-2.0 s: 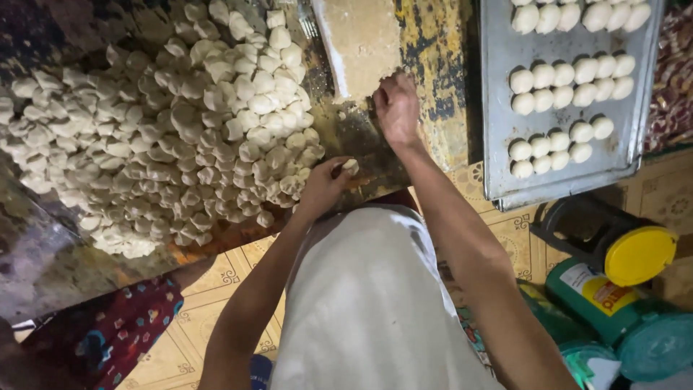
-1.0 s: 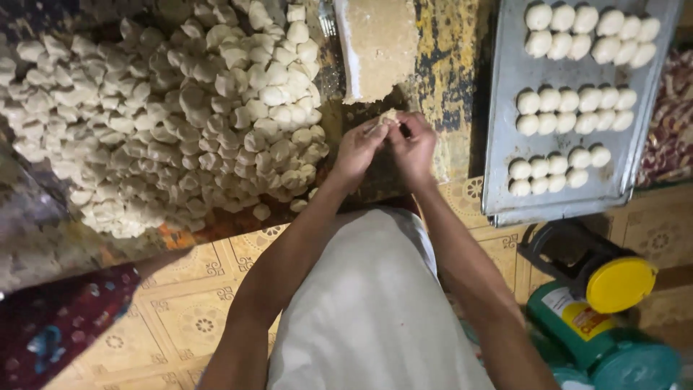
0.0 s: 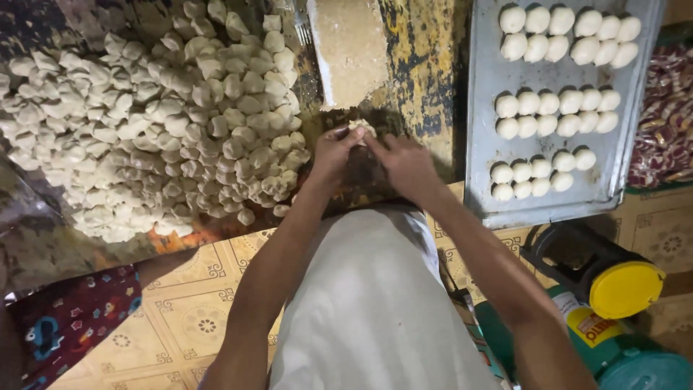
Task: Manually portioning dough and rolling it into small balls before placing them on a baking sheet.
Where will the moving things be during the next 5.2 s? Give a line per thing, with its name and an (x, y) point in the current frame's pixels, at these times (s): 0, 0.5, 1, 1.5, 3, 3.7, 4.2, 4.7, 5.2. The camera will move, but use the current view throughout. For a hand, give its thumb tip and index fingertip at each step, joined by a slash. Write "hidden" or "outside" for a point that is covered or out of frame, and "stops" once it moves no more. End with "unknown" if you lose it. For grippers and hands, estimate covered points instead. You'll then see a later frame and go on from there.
small dough ball: (362, 129) (367, 148) (362, 153) (376, 162) (569, 178) (582, 180) stops
small dough ball: hidden hidden hidden hidden (363, 172) (331, 193) (353, 160) (354, 131) (364, 143)
left hand: (363, 127)/(356, 125) (365, 161)/(364, 142) (365, 169)/(364, 147) (379, 163)/(382, 156) (367, 175)/(358, 166) (336, 196)/(337, 185) (361, 166)/(361, 157) (353, 139)/(353, 134) (362, 155)/(358, 139)
right hand: (386, 153)/(363, 133) (369, 149)/(368, 136) (367, 162)/(364, 152) (386, 168)/(380, 151) (590, 190)/(593, 184) (376, 86)/(381, 78) (375, 100)/(382, 104) (359, 158)/(354, 147) (361, 157)/(362, 140)

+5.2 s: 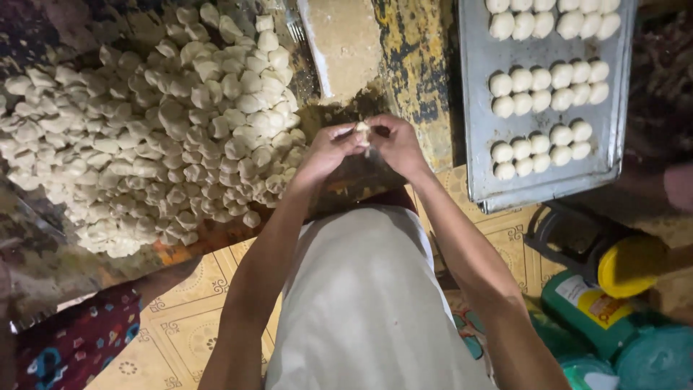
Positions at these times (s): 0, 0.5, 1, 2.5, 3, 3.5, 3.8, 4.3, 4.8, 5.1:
small dough ball: (363, 131) (384, 143) (395, 161) (596, 130) stops
small dough ball: hidden hidden hidden hidden (326, 158) (369, 142) (357, 128) (355, 145) (397, 134) (395, 145)
left hand: (363, 139)/(358, 125) (396, 147)/(399, 130) (396, 165)/(402, 149) (273, 93)/(281, 76) (334, 170)/(332, 155) (360, 149)/(355, 140) (358, 138)/(348, 127) (362, 151)/(357, 139) (387, 152)/(388, 140) (383, 155)/(391, 149)
right hand: (363, 141)/(362, 123) (402, 143)/(397, 136) (393, 156)/(391, 149) (488, 141)/(486, 138) (365, 81)/(373, 68) (386, 85)/(394, 94) (365, 133)/(363, 125) (363, 147)/(359, 135) (393, 147)/(389, 140) (393, 156)/(390, 150)

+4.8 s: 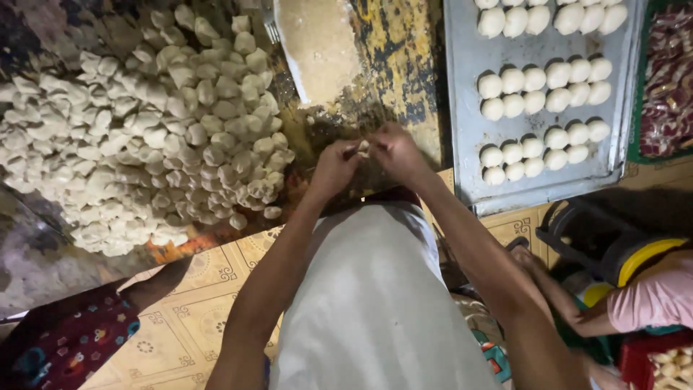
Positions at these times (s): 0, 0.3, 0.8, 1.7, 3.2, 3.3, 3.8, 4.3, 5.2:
metal fork: (271, 24) (271, 24) (271, 24) hidden (376, 121) (401, 121) outside hidden hidden
small dough ball: (363, 147) (367, 156) (363, 158) hidden (589, 151) stops
left hand: (364, 157)/(366, 144) (364, 158)/(371, 152) (352, 157)/(357, 133) (418, 147)/(430, 137) (327, 122)/(337, 124) (368, 132)/(380, 130) (486, 166)/(478, 165) (508, 161)/(495, 158) (528, 162)/(498, 157)
right hand: (371, 152)/(367, 144) (372, 160)/(370, 154) (362, 162)/(364, 152) (609, 147)/(614, 152) (360, 129)/(354, 118) (393, 124)/(377, 130) outside outside outside/(688, 5)

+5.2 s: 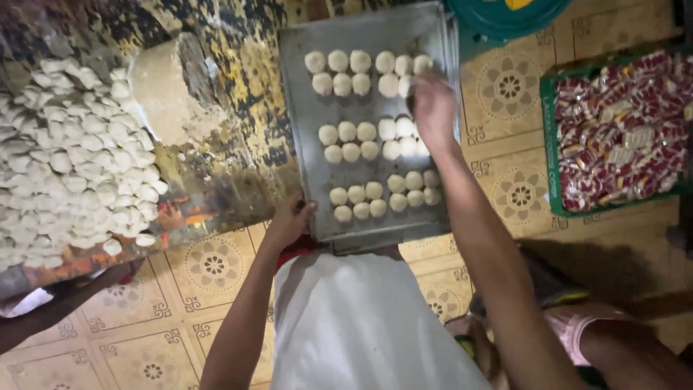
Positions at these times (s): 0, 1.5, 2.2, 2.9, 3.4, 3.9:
metal fork: hidden (379, 140) (475, 148) (384, 174) (325, 163) (380, 212)
left hand: (319, 201)/(311, 198) (302, 212)/(301, 205) (314, 212)/(311, 214) (299, 216)/(299, 215) (285, 217)/(285, 217) (300, 220)/(299, 216)
right hand: (429, 80)/(421, 84) (352, 139)/(357, 150) (442, 148)/(441, 154) (361, 171)/(364, 178) (303, 173)/(312, 181) (357, 215)/(361, 222)

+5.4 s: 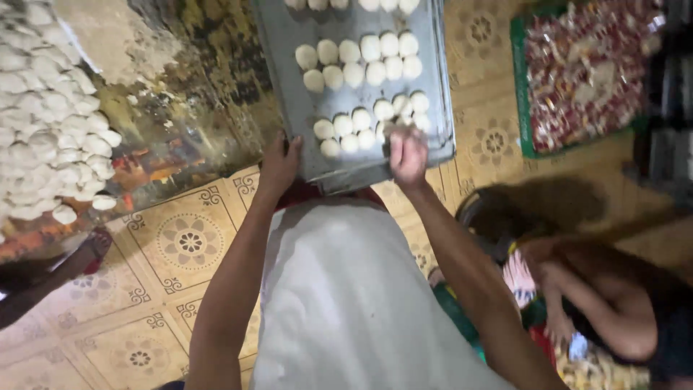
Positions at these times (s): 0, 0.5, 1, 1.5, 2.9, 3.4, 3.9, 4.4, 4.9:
metal baking tray: (355, 60) (359, 65) (364, 61) (271, 55) hidden hidden hidden hidden hidden
metal fork: (409, 130) (378, 149) hidden hidden outside outside outside stops
small dough ball: hidden (408, 133) (411, 134) (345, 142) hidden hidden hidden hidden hidden
small dough ball: (419, 102) (422, 110) (421, 110) (361, 114) hidden hidden hidden hidden hidden
small dough ball: (421, 121) (423, 131) (425, 132) (364, 142) hidden hidden hidden hidden hidden
small dough ball: hidden hidden hidden hidden hidden hidden hidden (34, 181) (83, 158)
left hand: (302, 140)/(288, 140) (292, 142)/(286, 138) (284, 150)/(284, 148) (78, 197)/(98, 160) unknown
right hand: (392, 144)/(394, 148) (342, 152)/(348, 164) (448, 100)/(448, 96) (359, 89)/(355, 101) outside outside (175, 78)/(171, 69) (86, 60)/(73, 44) (125, 91)/(130, 84)

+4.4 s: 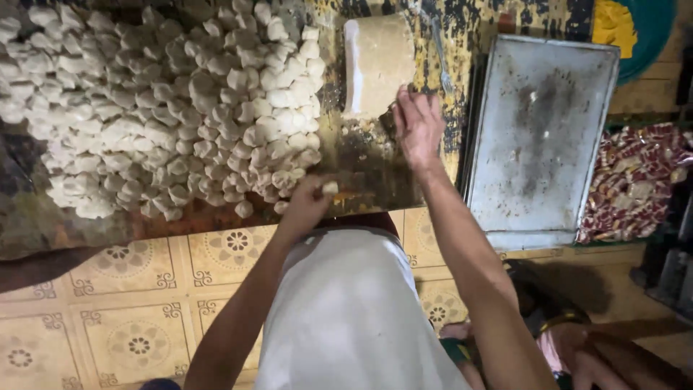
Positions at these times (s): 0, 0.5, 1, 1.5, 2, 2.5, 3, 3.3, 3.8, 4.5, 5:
small dough ball: (329, 188) (347, 173) (370, 155) (369, 155) (384, 155) (394, 166) (388, 168) (492, 105) (532, 60) (524, 69) (524, 69)
small dough ball: hidden hidden hidden hidden hidden hidden hidden hidden hidden (348, 177) (374, 150)
left hand: (340, 195)/(334, 193) (350, 180)/(348, 168) (371, 154)/(367, 148) (369, 158)/(364, 144) (383, 157)/(383, 146) (390, 169)/(391, 163) (385, 151)/(389, 129) (382, 162)/(387, 150) (325, 147)/(330, 130) (357, 185)/(347, 167) (377, 149)/(373, 143)
right hand: (396, 103)/(398, 91) (387, 126)/(391, 121) (386, 123)/(389, 121) (380, 158)/(379, 143) (387, 164)/(387, 153) (399, 167)/(394, 162) (386, 171)/(391, 162) (485, 116)/(493, 99) (533, 85)/(530, 70) (391, 105)/(395, 109) (397, 125)/(396, 121)

